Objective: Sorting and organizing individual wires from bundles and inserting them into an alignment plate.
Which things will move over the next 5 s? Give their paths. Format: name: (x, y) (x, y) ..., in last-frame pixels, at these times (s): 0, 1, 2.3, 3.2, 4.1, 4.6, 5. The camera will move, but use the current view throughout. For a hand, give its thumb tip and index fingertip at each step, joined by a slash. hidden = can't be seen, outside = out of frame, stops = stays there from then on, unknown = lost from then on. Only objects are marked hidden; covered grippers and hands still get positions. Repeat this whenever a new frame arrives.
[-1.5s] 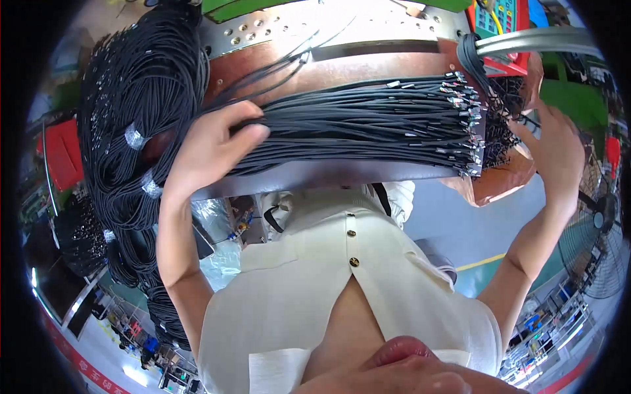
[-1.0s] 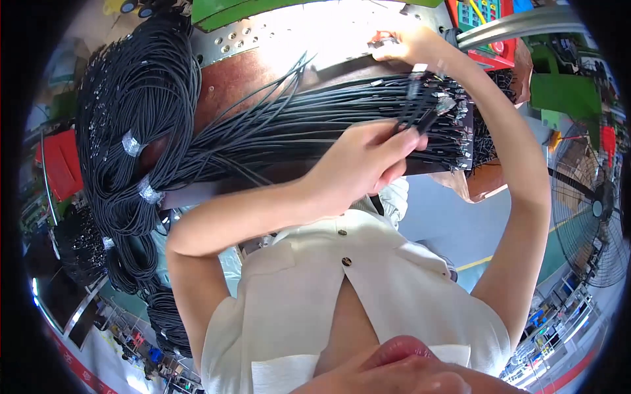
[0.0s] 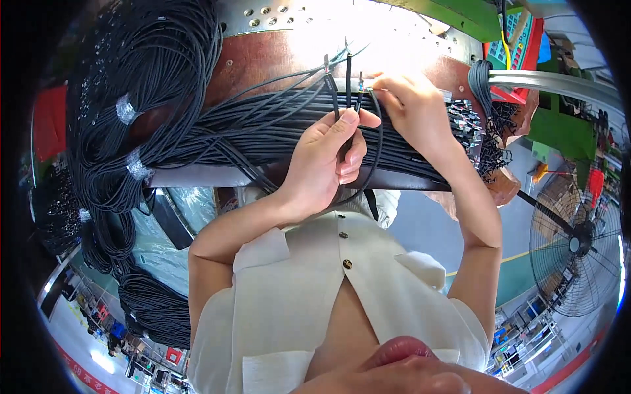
metal alignment bar: (385, 89) (389, 91) (386, 89) (384, 85) (408, 93) (408, 93) (385, 88)
metal alignment bar: hidden hidden hidden hidden hidden (294, 18) (351, 37)
small bunch of black cables: (286, 81) (286, 81) (286, 81) (325, 71) (361, 75) (124, 74) hidden
small bunch of black cables: (350, 143) (394, 158) (410, 153) (396, 152) (397, 152) (397, 152) (392, 155)
black plastic comb-shaped runner: hidden hidden hidden hidden hidden (307, 30) (352, 42)
left hand: (350, 112)/(375, 126) (386, 134)/(400, 118) (397, 153)/(390, 153) (400, 2)/(415, 6) (388, 28)/(410, 56) (70, 72)/(80, 72) (239, 60)/(257, 78)
right hand: (378, 97)/(375, 83) (422, 80)/(426, 75) (434, 99)/(434, 92) (439, 104)/(432, 92) outside (348, 15)/(342, 7) (396, 96)/(389, 78)

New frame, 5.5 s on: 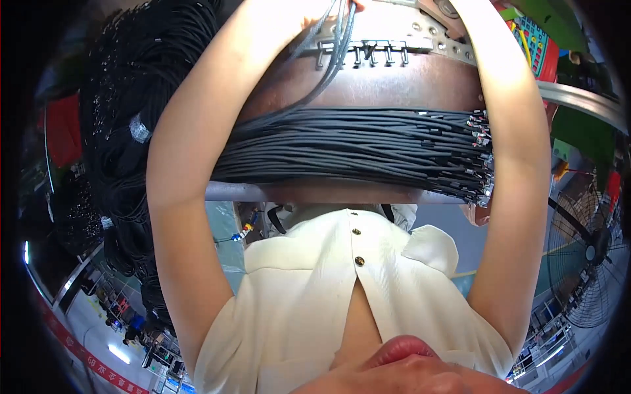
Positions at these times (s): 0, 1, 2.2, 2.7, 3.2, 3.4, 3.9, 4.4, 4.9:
metal alignment bar: (367, 44) (367, 44) (367, 44) (367, 44) (367, 44) (367, 44) (367, 44) (405, 61) (397, 102)
small bunch of black cables: (330, 59) (379, 61) (353, 69) (353, 69) (353, 69) (332, 77) (306, 96) stops
small bunch of black cables: hidden hidden hidden hidden hidden hidden hidden (442, 140) (421, 173)
black plastic comb-shaped runner: (362, 52) (362, 52) (362, 52) (362, 52) (362, 52) (368, 59) (526, 145) hidden hidden
left hand: (367, 1)/outside outside (273, 198)/(269, 188) (276, 181)/(275, 170) (380, 210)/(395, 161) (368, 146)/(341, 102) (259, 120)/(261, 106) (469, 149)/(439, 148) (433, 179)/(439, 190)
right hand: outside outside (441, 194)/(446, 182) (449, 187)/(456, 175) (449, 84)/(452, 61) (383, 70)/(398, 39) (518, 143)/(534, 131) (414, 64)/(418, 55) (436, 91)/(430, 78)

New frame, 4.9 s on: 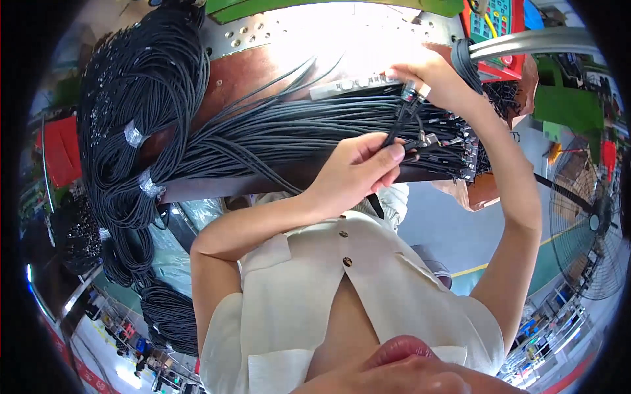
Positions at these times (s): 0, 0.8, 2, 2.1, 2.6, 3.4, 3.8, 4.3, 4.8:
metal alignment bar: (360, 85) (348, 85) (354, 84) (347, 82) (330, 87) (333, 87) (341, 84) (352, 78) (352, 78)
small bunch of black cables: (286, 81) (286, 81) (286, 81) (286, 81) (286, 81) (286, 81) (286, 81) (332, 43) (330, 64)
small bunch of black cables: (389, 143) (349, 136) (353, 138) (356, 144) (357, 147) (386, 129) (396, 145) (375, 141) (375, 141)
left hand: (401, 146)/(412, 159) (341, 121)/(361, 131) (322, 94)/(352, 87) (321, 85)/(352, 92) (342, 119)/(369, 131) (385, 119)/(382, 142) (368, 123)/(365, 122) outside (336, 37)/(345, 55)
right hand: (398, 71)/(392, 60) (372, 91)/(361, 79) (382, 100)/(370, 89) (371, 98)/(353, 86) (388, 80)/(380, 66) (408, 85)/(401, 75) (399, 86)/(393, 79) (396, 9)/(394, 7) outside

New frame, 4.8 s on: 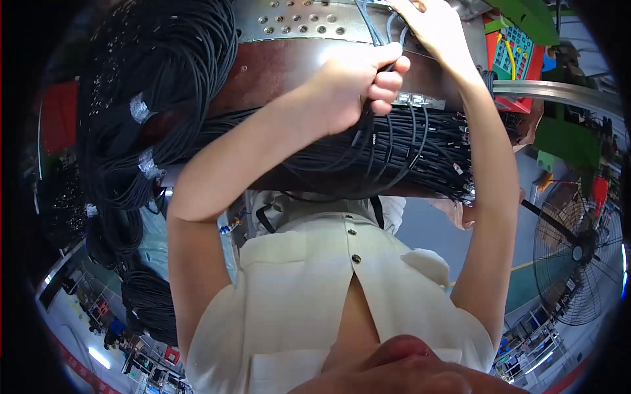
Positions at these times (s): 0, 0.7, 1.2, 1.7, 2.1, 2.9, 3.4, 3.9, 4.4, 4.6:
metal alignment bar: (406, 99) (366, 62) hidden hidden hidden hidden hidden hidden hidden hidden
small bunch of black cables: (392, 156) (387, 144) (338, 53) (355, 64) (354, 72) (351, 74) (351, 74) (351, 74) (318, 68) (303, 79)
black plastic comb-shaped runner: hidden (380, 58) (380, 58) (380, 58) (380, 58) (380, 58) (380, 58) (380, 58) (423, 95) (532, 151)
left hand: (388, 49)/(393, 68) (387, 116)/(392, 128) outside outside outside (266, 203)/(263, 194) (267, 195)/(259, 171) (280, 203)/(284, 195) (307, 127)/(298, 91) (275, 113)/(277, 96)
right hand: outside/(399, 3) (399, 75)/(392, 62) outside outside (401, 0)/(415, 1) (451, 195)/(461, 183) (428, 193)/(437, 180) (485, 185)/(489, 176) (459, 99)/(454, 86) (537, 154)/(536, 136)

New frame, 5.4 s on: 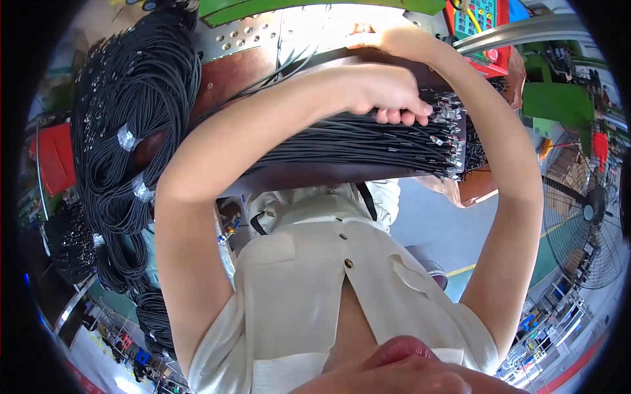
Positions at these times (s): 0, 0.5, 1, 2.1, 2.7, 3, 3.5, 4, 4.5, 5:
metal alignment bar: (363, 49) (343, 81) (341, 85) (322, 80) (337, 80) (334, 77) (344, 77) (335, 80) stops
small bunch of black cables: (281, 69) (281, 69) (281, 69) (281, 69) (281, 69) (281, 69) (281, 69) (292, 69) (321, 60) (114, 120)
small bunch of black cables: (409, 110) (333, 120) (289, 135) (305, 133) (327, 132) (353, 126) (360, 135) stops
left hand: (435, 115)/(419, 129) (357, 125)/(372, 137) (304, 105)/(333, 110) (330, 111)/(351, 133) (332, 120)/(353, 149) (355, 158)/(359, 176) (320, 99)/(334, 86) outside outside/(351, 2) (73, 124)/(88, 128)
right hand: (355, 50)/(352, 40) (388, 109)/(377, 88) (345, 101)/(333, 91) (370, 83)/(361, 73) (380, 87)/(379, 79) (398, 86)/(393, 81) (394, 88)/(396, 83) outside outside (349, 33)/(344, 22)

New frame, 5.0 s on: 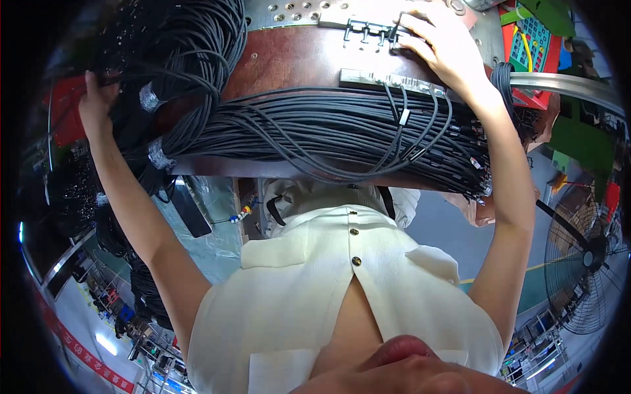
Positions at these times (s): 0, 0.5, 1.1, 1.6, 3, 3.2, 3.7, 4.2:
metal alignment bar: (396, 82) (378, 8) hidden hidden hidden hidden hidden hidden
small bunch of black cables: (409, 143) (406, 117) (341, 44) (349, 51) (353, 55) stops
black plastic comb-shaped runner: (377, 33) (382, 35) (382, 35) (382, 35) (382, 35) (382, 35) (382, 35) (395, 53)
left hand: (93, 74)/(109, 81) (417, 97)/(427, 128) outside outside (273, 173)/(277, 160) (277, 169)/(280, 156) (294, 202)/(305, 190) (262, 132)/(262, 98)
right hand: (413, 34)/(408, 20) (419, 31)/(410, 16) outside outside (440, 183)/(446, 172) (442, 185)/(454, 171) (513, 181)/(520, 172) (407, 66)/(424, 44)

